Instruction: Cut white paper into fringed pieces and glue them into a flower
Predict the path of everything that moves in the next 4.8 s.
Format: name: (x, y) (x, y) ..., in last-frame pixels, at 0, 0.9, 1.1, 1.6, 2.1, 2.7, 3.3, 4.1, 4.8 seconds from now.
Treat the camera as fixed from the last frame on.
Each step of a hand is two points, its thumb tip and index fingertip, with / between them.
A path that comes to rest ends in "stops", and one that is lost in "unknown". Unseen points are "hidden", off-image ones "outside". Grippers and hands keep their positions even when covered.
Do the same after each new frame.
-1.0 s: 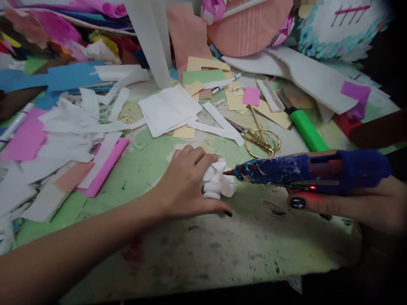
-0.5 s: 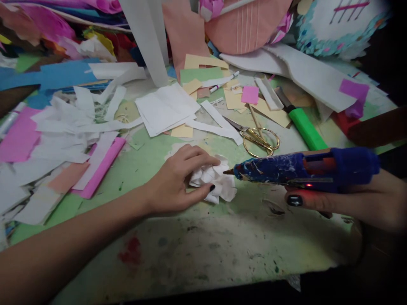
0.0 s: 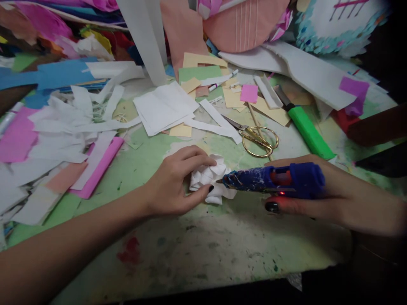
left hand: (207, 184)/(220, 167) (204, 187)/(215, 166) (205, 190)/(213, 175) (204, 188)/(218, 184) (204, 188)/(220, 176) (207, 187)/(222, 168) (207, 186)/(223, 175) (207, 187)/(217, 183) (207, 187)/(218, 184)
right hand: (267, 200)/(269, 200) (267, 206)/(268, 204) (267, 205)/(268, 203) (267, 208)/(260, 198) (265, 204)/(256, 198) (264, 203)/(259, 200) (265, 202)/(263, 197) (268, 201)/(272, 200) (264, 199)/(275, 201)

